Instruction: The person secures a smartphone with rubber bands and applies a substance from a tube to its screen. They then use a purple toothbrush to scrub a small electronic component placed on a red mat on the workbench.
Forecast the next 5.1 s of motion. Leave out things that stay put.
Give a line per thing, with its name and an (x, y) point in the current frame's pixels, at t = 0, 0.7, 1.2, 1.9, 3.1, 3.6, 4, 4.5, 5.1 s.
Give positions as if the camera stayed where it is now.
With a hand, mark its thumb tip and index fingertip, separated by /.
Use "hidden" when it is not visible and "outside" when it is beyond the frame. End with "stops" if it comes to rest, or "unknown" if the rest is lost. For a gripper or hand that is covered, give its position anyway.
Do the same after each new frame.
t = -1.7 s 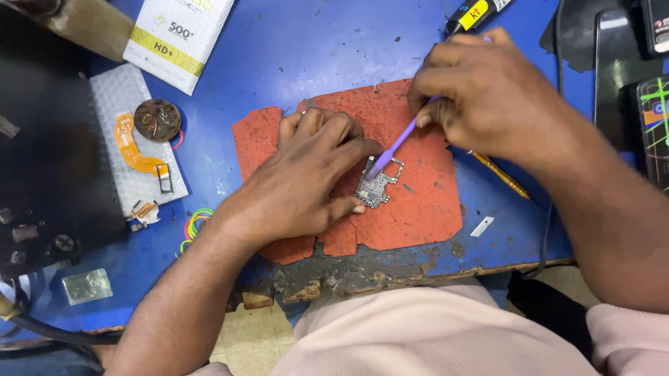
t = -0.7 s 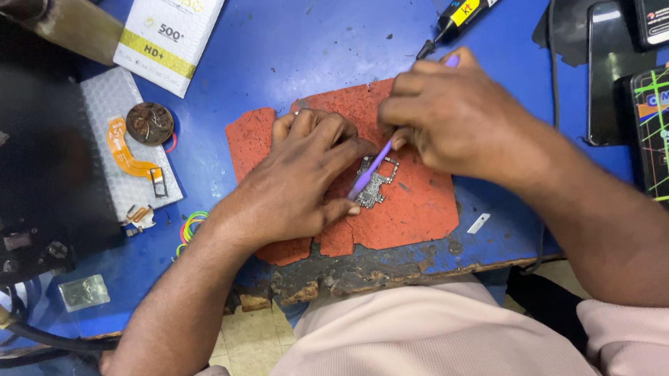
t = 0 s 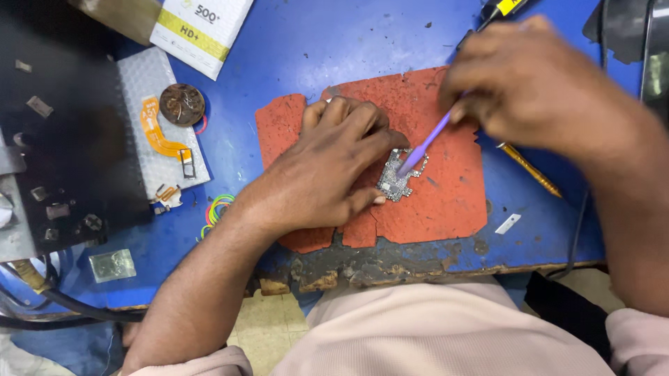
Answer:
purple toothbrush: (447, 118) (442, 128) (438, 131) (433, 124) (434, 125) (448, 112) (432, 127) (452, 116) (451, 115)
right hand: (453, 124)/(445, 110) (451, 133)/(442, 120) (451, 131)/(438, 122) (442, 125)/(429, 118) (446, 120)/(438, 116) (454, 113)/(443, 108) (454, 117)/(441, 118) (461, 115)/(452, 111) (455, 122)/(449, 115)

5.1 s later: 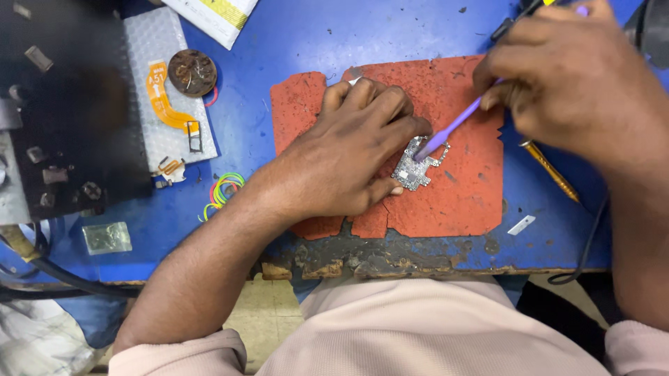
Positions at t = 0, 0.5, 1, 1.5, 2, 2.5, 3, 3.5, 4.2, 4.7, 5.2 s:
purple toothbrush: (482, 100) (485, 94) (482, 99) (482, 97) (473, 105) (460, 114) (469, 116) (492, 93) (469, 108) (490, 99) (461, 125)
right hand: (485, 107)/(480, 99) (490, 91)/(490, 90) (492, 91)/(490, 83) (489, 94)/(485, 86) (489, 94)/(483, 95) (482, 103)/(476, 100) (496, 107)/(479, 102) (498, 97)/(490, 88) (488, 100)/(476, 96) (495, 105)/(486, 96) (489, 116)/(474, 110)

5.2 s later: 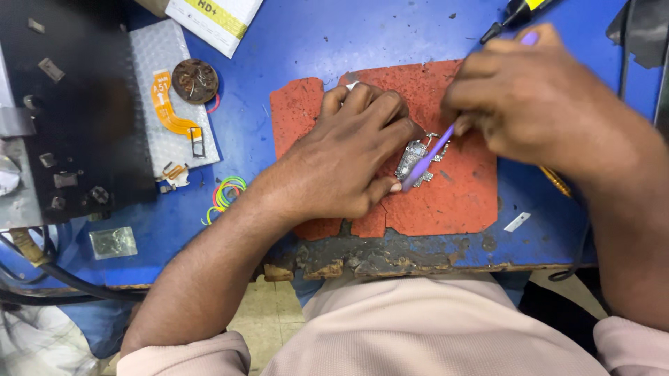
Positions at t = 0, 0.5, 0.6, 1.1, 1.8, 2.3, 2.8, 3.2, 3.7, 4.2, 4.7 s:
purple toothbrush: (455, 125) (474, 99) (453, 116) (476, 102) (454, 122) (484, 97) (526, 40) (503, 91) (509, 81) (508, 74) (509, 11)
small metal phone component: (419, 161) (417, 162) (419, 162) (419, 164) (418, 162) (415, 163) (426, 165) (418, 158) (421, 166) (422, 164) (407, 120)
left hand: (390, 189)/(412, 134) (390, 189)/(414, 135) (391, 189)/(415, 136) (388, 190)/(411, 137) (391, 191)/(413, 137) (386, 185)/(411, 139) (402, 185)/(419, 148) (410, 144)/(415, 126) (403, 197)/(425, 133) (397, 191)/(422, 129) (389, 155)/(404, 85)
right hand: (482, 116)/(468, 110) (484, 97)/(472, 91) (479, 104)/(465, 100) (481, 108)/(470, 98) (482, 116)/(466, 108) (490, 99)/(475, 91) (545, 59)/(547, 52) (514, 75)/(532, 66) (517, 69)/(533, 60) (521, 61)/(527, 52) (553, 11)/(547, 8)

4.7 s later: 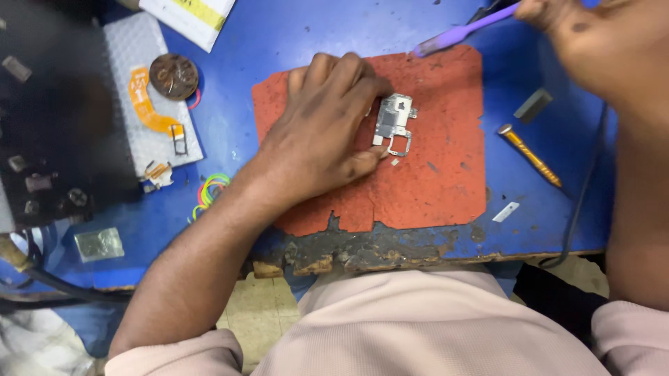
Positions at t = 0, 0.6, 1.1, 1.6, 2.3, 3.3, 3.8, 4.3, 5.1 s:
purple toothbrush: (495, 17) (462, 43) (426, 64) (397, 36) outside outside outside outside (483, 62)
small metal phone component: (394, 123) (413, 114) (366, 115) (366, 115) (366, 115) (366, 115) (427, 82) (418, 97) (422, 113)
left hand: (378, 158)/(391, 89) (387, 171)/(396, 158) (331, 144)/(328, 129) (308, 183)/(317, 165) (337, 179)/(342, 170) (168, 46)/outside (427, 116)/(445, 45) (416, 131)/(437, 58) (399, 143)/(432, 76)
right hand: (537, 17)/(532, 14) (460, 42)/(480, 24) (432, 56)/(436, 34) (405, 35)/(403, 20) outside outside outside outside (497, 67)/(495, 57)

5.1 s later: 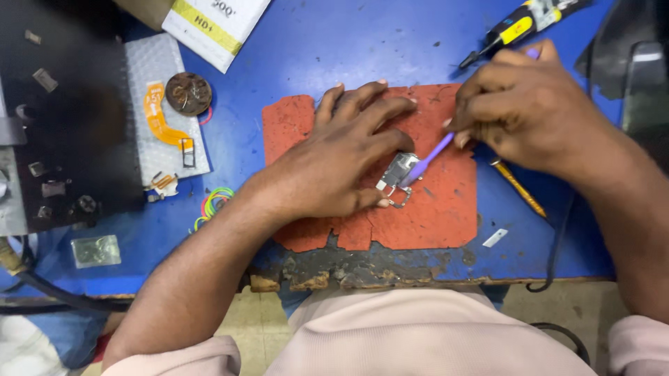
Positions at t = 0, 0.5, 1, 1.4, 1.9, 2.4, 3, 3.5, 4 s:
purple toothbrush: (453, 135) (440, 130) (435, 128) (430, 149) (427, 154) (421, 154) (426, 141) (421, 155) (427, 155)
small metal phone component: (399, 176) (396, 179) (395, 182) (393, 181) (392, 181) (388, 177) (390, 177) (390, 184) (388, 186)
left hand: (378, 206)/(407, 149) (375, 209)/(405, 138) (376, 209)/(405, 135) (374, 208)/(400, 151) (372, 206)/(399, 150) (372, 202)/(398, 146) (374, 204)/(399, 149) (369, 213)/(399, 154) (368, 215)/(387, 157)
right hand: (465, 139)/(462, 133) (458, 134)/(448, 134) (451, 136)/(443, 134) (458, 140)/(450, 140) (458, 148)/(443, 138) (454, 142)/(442, 138) (454, 137)/(445, 133) (450, 147)/(442, 141) (460, 151)/(444, 139)

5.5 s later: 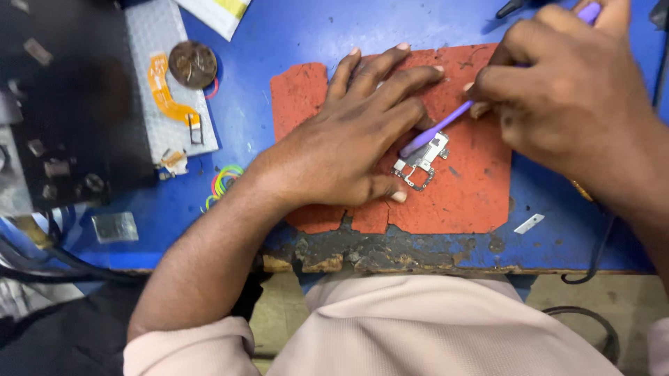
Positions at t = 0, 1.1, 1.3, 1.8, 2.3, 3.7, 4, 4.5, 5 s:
purple toothbrush: (470, 103) (484, 82) (452, 107) (448, 120) (466, 100) (489, 78) (497, 72) (488, 87) (465, 129)
left hand: (398, 203)/(418, 124) (399, 190)/(439, 86) (400, 189)/(444, 71) (401, 191)/(442, 71) (404, 190)/(442, 71) (393, 195)/(437, 99) (390, 190)/(432, 111) (395, 194)/(430, 117) (397, 185)/(429, 124)
right hand: (483, 109)/(472, 104) (491, 102)/(483, 88) (489, 107)/(473, 94) (484, 107)/(478, 105) (491, 103)/(479, 96) (494, 97)/(487, 89) (499, 95)/(492, 82) (514, 104)/(499, 96) (506, 125)/(493, 111)

